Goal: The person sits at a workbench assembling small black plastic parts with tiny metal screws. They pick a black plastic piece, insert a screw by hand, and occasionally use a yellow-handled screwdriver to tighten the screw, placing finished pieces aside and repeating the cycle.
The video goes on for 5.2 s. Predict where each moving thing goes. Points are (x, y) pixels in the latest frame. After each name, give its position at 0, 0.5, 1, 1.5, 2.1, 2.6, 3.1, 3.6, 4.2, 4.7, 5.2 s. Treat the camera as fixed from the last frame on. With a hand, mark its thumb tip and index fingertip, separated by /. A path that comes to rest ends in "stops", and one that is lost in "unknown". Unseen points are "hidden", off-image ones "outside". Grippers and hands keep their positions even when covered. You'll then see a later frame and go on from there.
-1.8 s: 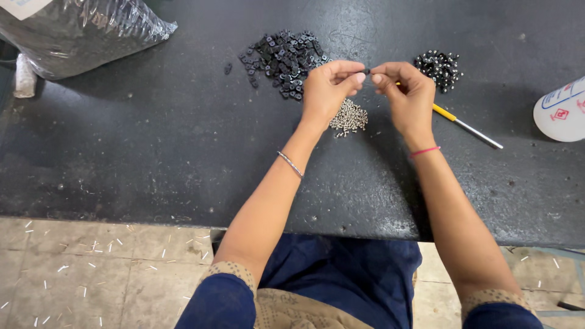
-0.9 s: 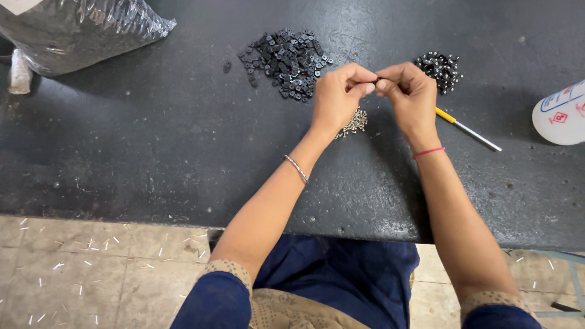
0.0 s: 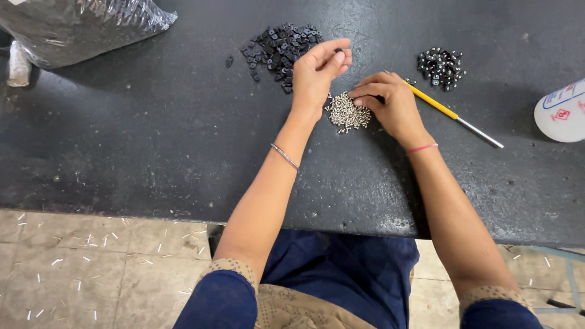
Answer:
small black plastic piece: (339, 51) (352, 59) (360, 68) (357, 56) (370, 30) (356, 28) (350, 36) outside outside (347, 10) hidden
left hand: (342, 55)/(346, 42) (354, 65)/(349, 59) (356, 71)/(358, 64) (352, 62)/(355, 56) (367, 39)/(365, 35) (353, 38)/(350, 33) (344, 40)/(340, 32) outside outside (342, 16)/(336, 10) outside
right hand: (355, 103)/(352, 94) (364, 90)/(363, 85) (370, 73)/(370, 69) (365, 65)/(365, 59) (379, 35)/(383, 27) (361, 30)/(364, 23) (352, 38)/(351, 28) outside outside (348, 8)/(357, 6) outside

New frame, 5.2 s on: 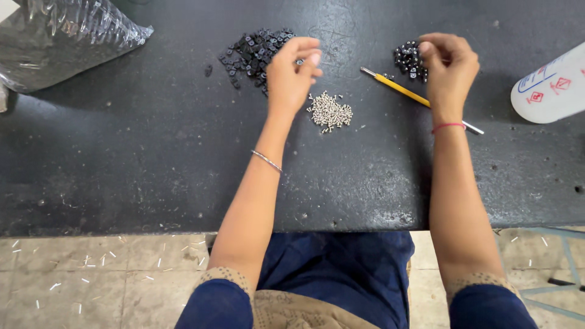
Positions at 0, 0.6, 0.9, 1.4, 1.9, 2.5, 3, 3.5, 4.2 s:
small black plastic piece: hidden hidden hidden (339, 62) (350, 68) (356, 82) (340, 67) (330, 66) (349, 79)
left hand: (316, 56)/(316, 42) (307, 70)/(296, 66) (305, 59)/(299, 59) (333, 65)/(335, 61) (346, 74)/(346, 68) (353, 86)/(352, 80) (336, 72)/(334, 68) (328, 72)/(329, 61) (345, 84)/(343, 80)
right hand: (425, 46)/(425, 38) (365, 75)/(363, 69) (348, 96)/(346, 85) (351, 75)/(354, 70) (355, 68)/(360, 65) (358, 81)/(361, 79) (349, 100)/(343, 92) (342, 109)/(339, 106) (355, 82)/(360, 79)

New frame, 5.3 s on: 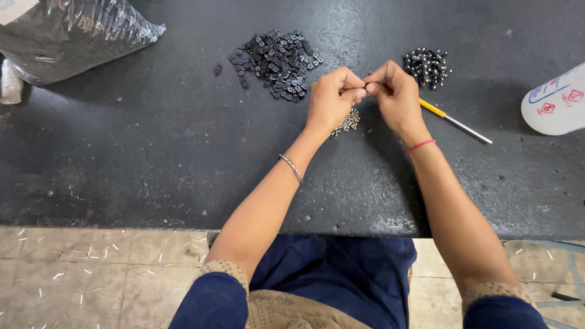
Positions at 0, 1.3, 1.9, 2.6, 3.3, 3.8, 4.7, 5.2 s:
small black plastic piece: hidden (323, 47) (346, 60) (361, 69) (366, 82) (353, 58) (337, 58) (337, 58)
left hand: (362, 90)/(360, 87) (319, 47)/(317, 46) (343, 66)/(342, 57) (357, 74)/(353, 68) (358, 82)/(358, 79) (345, 61)/(345, 56) (336, 62)/(338, 52) (336, 63)/(338, 54)
right hand: (369, 85)/(372, 84) (349, 100)/(345, 90) (360, 79)/(359, 72) (366, 73)/(370, 67) (368, 85)/(371, 78) (358, 84)/(357, 71) (348, 99)/(345, 93) (340, 106)/(336, 97)

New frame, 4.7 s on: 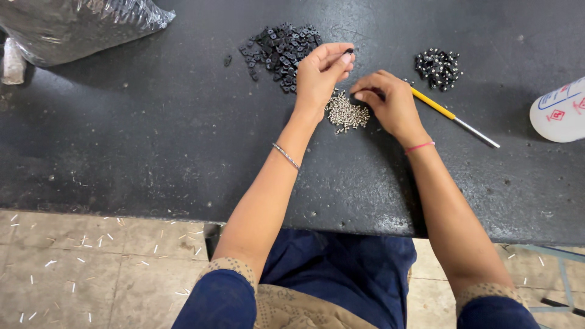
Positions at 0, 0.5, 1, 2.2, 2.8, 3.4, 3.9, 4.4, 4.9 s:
small black plastic piece: (349, 52) (350, 52) (354, 54) (373, 69) (377, 80) hidden hidden hidden hidden
left hand: (348, 57)/(351, 46) (348, 57)/(351, 48) (351, 62)/(353, 53) (369, 76)/(365, 71) (370, 83)/(370, 77) (305, 42)/(305, 35) (312, 81)/(309, 71) (328, 57)/(324, 56) (341, 66)/(341, 55)
right hand: (359, 96)/(356, 89) (350, 103)/(347, 93) (367, 79)/(370, 74) (378, 72)/(381, 68) (380, 82)/(381, 76) (445, 59)/(450, 50) (388, 76)/(387, 69) (348, 91)/(341, 82) (353, 79)/(355, 75)

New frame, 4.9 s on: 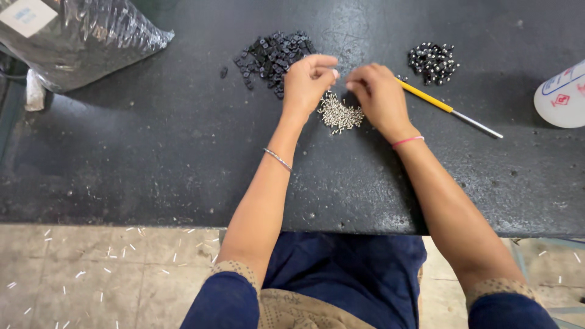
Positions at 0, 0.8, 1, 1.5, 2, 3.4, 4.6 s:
small black plastic piece: (337, 67) (361, 72) (365, 70) (368, 68) (347, 51) (364, 63) (367, 79)
left hand: (336, 72)/(335, 62) (357, 75)/(357, 70) (360, 73)/(360, 67) (364, 75)/(365, 65) (337, 50)/(342, 45) (361, 69)/(359, 63) (366, 80)/(359, 78)
right hand: (349, 85)/(350, 81) (367, 72)/(372, 70) (369, 70)/(367, 66) (373, 64)/(371, 64) (360, 98)/(356, 89) (370, 63)/(377, 61) (372, 78)/(375, 76)

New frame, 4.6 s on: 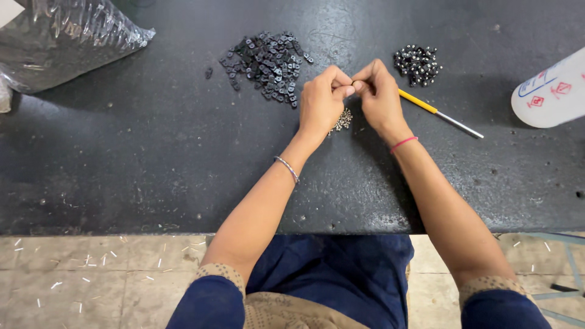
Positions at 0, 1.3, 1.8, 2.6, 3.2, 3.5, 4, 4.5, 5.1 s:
small black plastic piece: hidden hidden hidden hidden (308, 52) (337, 62) (349, 64) (352, 65) (360, 66)
left hand: (351, 85)/(345, 82) (282, 62)/(278, 56) (303, 72)/(297, 71) (308, 70)/(303, 58) (303, 54)/(301, 53) (330, 65)/(333, 58) (345, 72)/(344, 62) (347, 70)/(344, 57) (354, 73)/(353, 63)
right hand: (357, 82)/(360, 80) (425, 65)/(427, 58) (384, 66)/(383, 62) (330, 100)/(322, 93) (335, 97)/(335, 92) (357, 75)/(360, 71) (363, 67)/(364, 61) (362, 67)/(363, 63) (365, 67)/(369, 62)

